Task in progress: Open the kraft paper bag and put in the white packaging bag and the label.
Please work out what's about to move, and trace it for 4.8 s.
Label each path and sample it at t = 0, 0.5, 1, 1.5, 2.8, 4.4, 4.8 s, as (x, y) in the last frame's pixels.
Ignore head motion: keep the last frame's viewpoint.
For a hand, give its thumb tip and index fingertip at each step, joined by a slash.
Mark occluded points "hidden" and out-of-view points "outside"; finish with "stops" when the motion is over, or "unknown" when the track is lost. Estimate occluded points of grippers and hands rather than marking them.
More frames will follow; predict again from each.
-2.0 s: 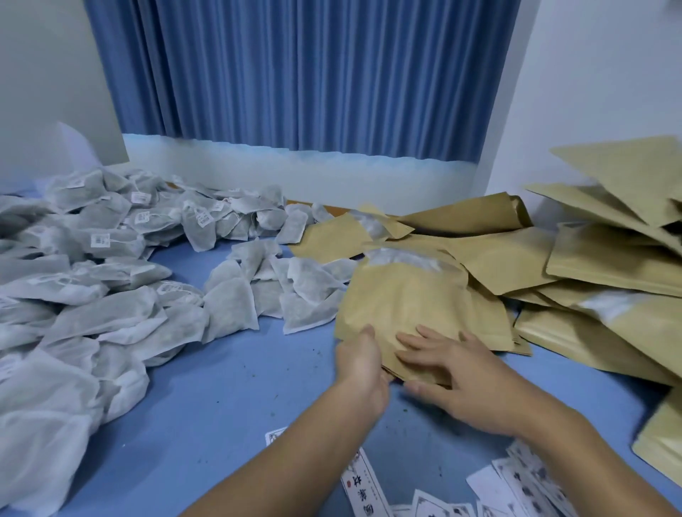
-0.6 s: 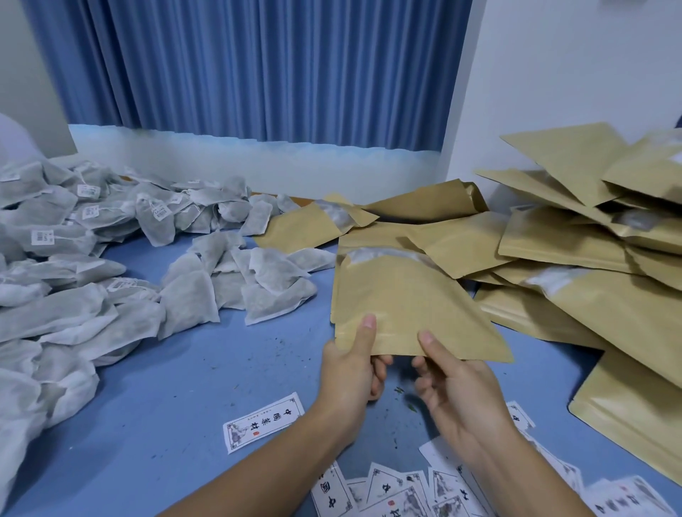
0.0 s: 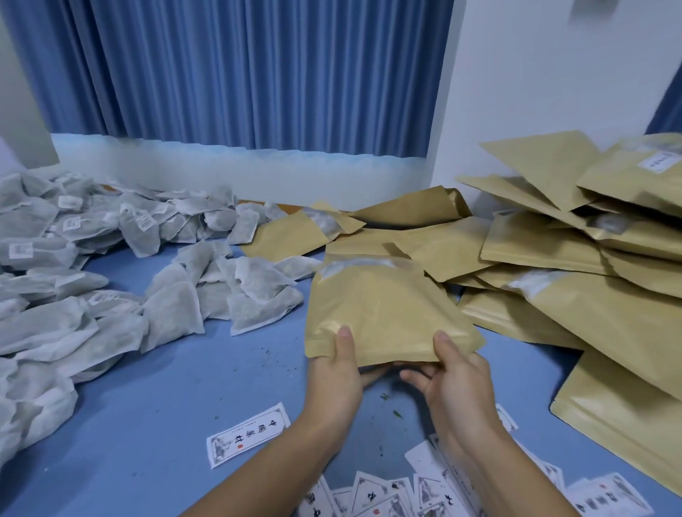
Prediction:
kraft paper bag: (384, 311) (572, 149) (569, 172) stops
kraft paper bag: (362, 248) (362, 248) (362, 248) (387, 280) (358, 294) (357, 261) (382, 283)
left hand: (345, 324)/(351, 317) (533, 167)/(528, 189) (463, 250)/(471, 242) (385, 327)/(366, 319) (358, 295)/(349, 318) (396, 278)/(395, 267) (487, 455)/(481, 404)
right hand: (436, 332)/(417, 328) (621, 201)/(597, 205) (506, 254)/(505, 237) (384, 335)/(388, 320) (361, 304)/(360, 333) (403, 260)/(371, 231) (428, 269)/(389, 250)

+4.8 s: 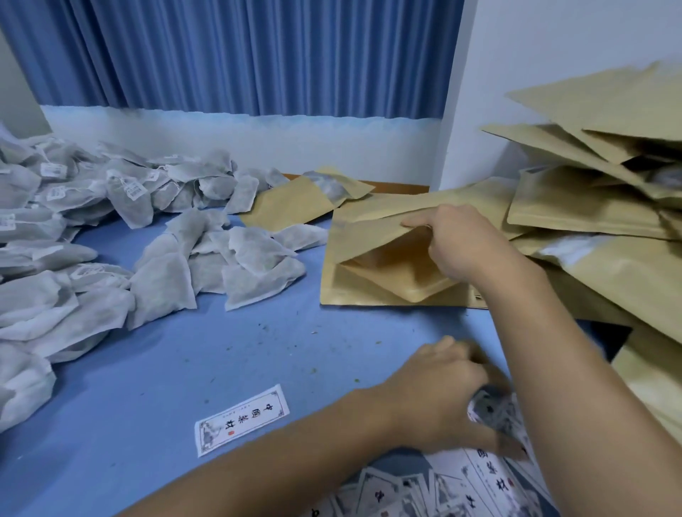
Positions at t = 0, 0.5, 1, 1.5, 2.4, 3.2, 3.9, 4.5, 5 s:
kraft paper bag: (392, 250) (387, 245) (382, 241) (366, 222) (353, 220) (352, 216) (365, 221) (357, 210) (350, 217)
white printed label: hidden (441, 303) (404, 258) (358, 222) hidden hidden hidden hidden hidden
white printed label: hidden (447, 327) (404, 371) stops
white sachet: (257, 249) (257, 249) (257, 249) (279, 246) (320, 239) hidden hidden hidden hidden
white sachet: (261, 282) (261, 282) (261, 282) (261, 282) (261, 282) (378, 248) hidden hidden hidden
white sachet: (300, 237) (300, 237) (300, 237) (300, 237) (300, 237) (300, 237) (317, 233) (359, 246) hidden
left hand: (516, 448)/(508, 389) (430, 313)/(420, 333) (392, 265)/(391, 269) (283, 242)/(279, 223) (348, 245)/(359, 230) (342, 264)/(352, 250) (308, 218)/(307, 214) (344, 251)/(338, 248) (348, 248)/(352, 252)
right hand: (447, 234)/(401, 212) (450, 235)/(402, 213) (432, 237)/(392, 215) (409, 223)/(389, 231) (381, 232)/(370, 237) (392, 222)/(370, 200) (405, 217)/(388, 203) (393, 210)/(377, 183) (395, 212)/(368, 197)

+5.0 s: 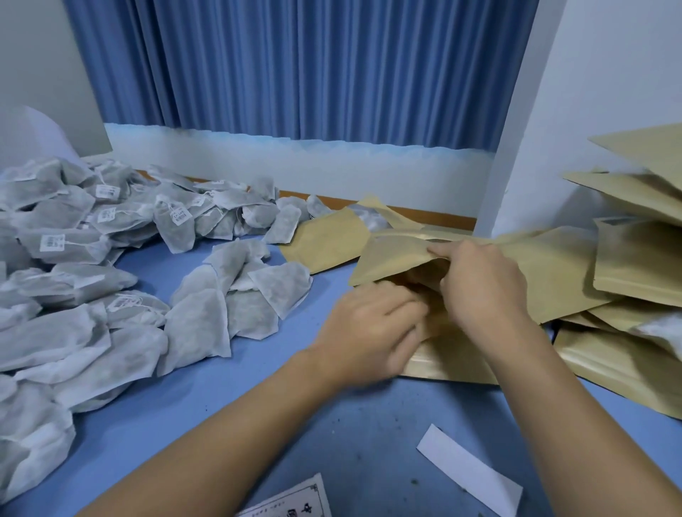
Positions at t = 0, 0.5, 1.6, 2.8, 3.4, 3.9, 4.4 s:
kraft paper bag: (410, 272) (410, 285) (410, 276) (425, 267) (452, 306) (459, 370) (463, 387)
white sachet: (282, 286) (311, 282) hidden hidden hidden hidden hidden
left hand: (409, 310)/(411, 312) (297, 294)/(295, 267) (421, 318)/(420, 326) (456, 280)/(444, 253) (422, 312)/(428, 310) (488, 420)/(490, 423) (527, 443)/(510, 458)
right hand: (461, 268)/(428, 247) (440, 272)/(425, 244) (455, 272)/(428, 250) (481, 285)/(434, 230) (525, 317)/(477, 252) (584, 429)/(562, 452) (594, 445)/(575, 458)

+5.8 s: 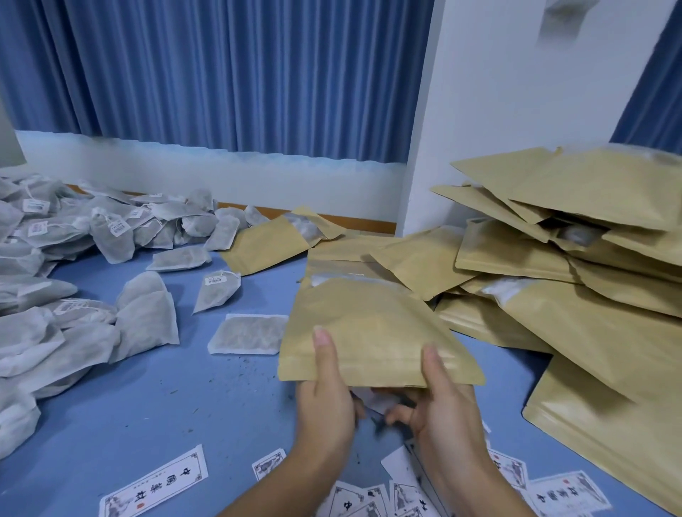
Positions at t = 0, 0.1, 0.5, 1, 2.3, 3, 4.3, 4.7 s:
kraft paper bag: (368, 333) (376, 329) (532, 238) outside (609, 390) hidden hidden hidden
kraft paper bag with sticker: (362, 303) (362, 303) (362, 303) (362, 303) (361, 298) (358, 304) (338, 288) (342, 290)
left hand: (322, 326)/(359, 343) (328, 328)/(333, 316) (493, 238)/(529, 214) (612, 258)/(599, 266) (356, 346)/(352, 322) (346, 338)/(332, 346) (341, 369)/(341, 364) (369, 327)/(363, 342)
right hand: (421, 342)/(401, 339) (421, 347)/(412, 328) (591, 284)/(555, 266) outside (357, 345)/(359, 305) (368, 340)/(369, 348) (382, 302)/(361, 303) (384, 303)/(363, 300)

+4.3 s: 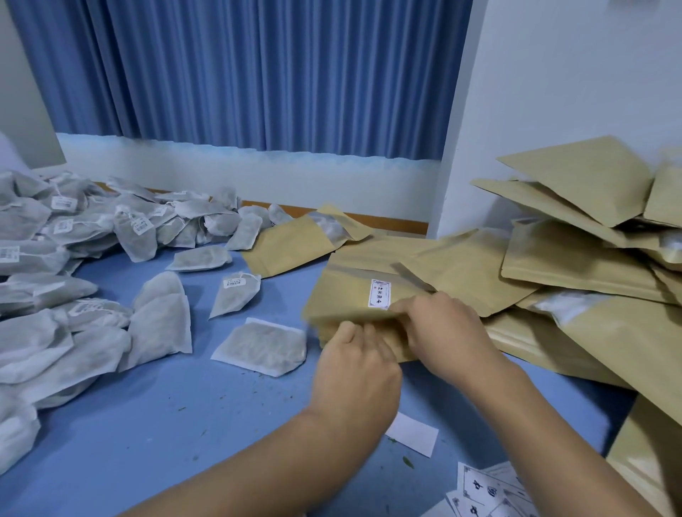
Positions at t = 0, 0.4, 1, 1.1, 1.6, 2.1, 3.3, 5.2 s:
kraft paper bag with sticker: (368, 301) (371, 303) (372, 279) (380, 285) (388, 294) (374, 290) (352, 276) (358, 284)
white sachet: (261, 348) (261, 348) (261, 348) (261, 348) (261, 348) (261, 348) (378, 314) hidden
left hand: (368, 395)/(369, 390) (403, 346)/(394, 361) (403, 309)/(407, 295) (417, 331)/(417, 330) (413, 443)/(393, 409) (385, 345)/(397, 335) (329, 316)/(349, 297) (376, 301)/(378, 288)
right hand: (418, 317)/(393, 316) (421, 319)/(396, 313) (420, 301)/(384, 259) (429, 302)/(392, 263) (437, 300)/(397, 270) (422, 302)/(382, 265) (385, 276)/(358, 261) (385, 288)/(359, 271)

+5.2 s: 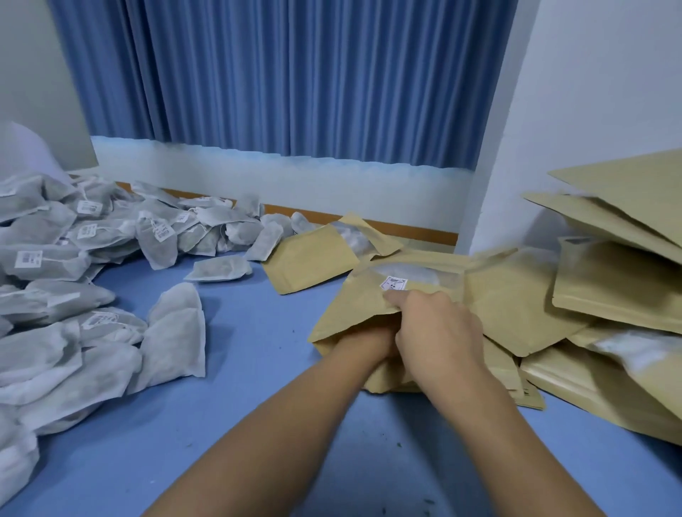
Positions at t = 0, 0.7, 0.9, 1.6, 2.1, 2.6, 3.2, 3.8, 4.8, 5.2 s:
kraft paper bag with sticker: (386, 307) (378, 313) (381, 299) (381, 301) (380, 310) (383, 297) (386, 304) (372, 316) (377, 312) (386, 302)
white sachet: (170, 348) (249, 325) (363, 347) hidden hidden hidden hidden hidden hidden hidden
white sachet: (176, 300) (176, 300) (176, 300) (176, 300) (176, 301) (371, 335) hidden hidden hidden hidden
left hand: (406, 326)/(408, 312) (240, 346)/(249, 304) (335, 360)/(358, 335) (403, 307)/(409, 308) (205, 318)/(190, 298) (363, 359)/(369, 347) (358, 356)/(361, 355) (158, 381)/(174, 355) (305, 396)/(314, 395) (399, 322)/(395, 303)
right hand: (419, 316)/(389, 295) (422, 315)/(381, 278) (426, 313)/(388, 277) (418, 313)/(390, 287) (377, 306)/(379, 282) (417, 314)/(385, 280) (410, 331)/(378, 301) (392, 349)/(357, 310) (408, 327)/(371, 294) (414, 310)/(376, 284)

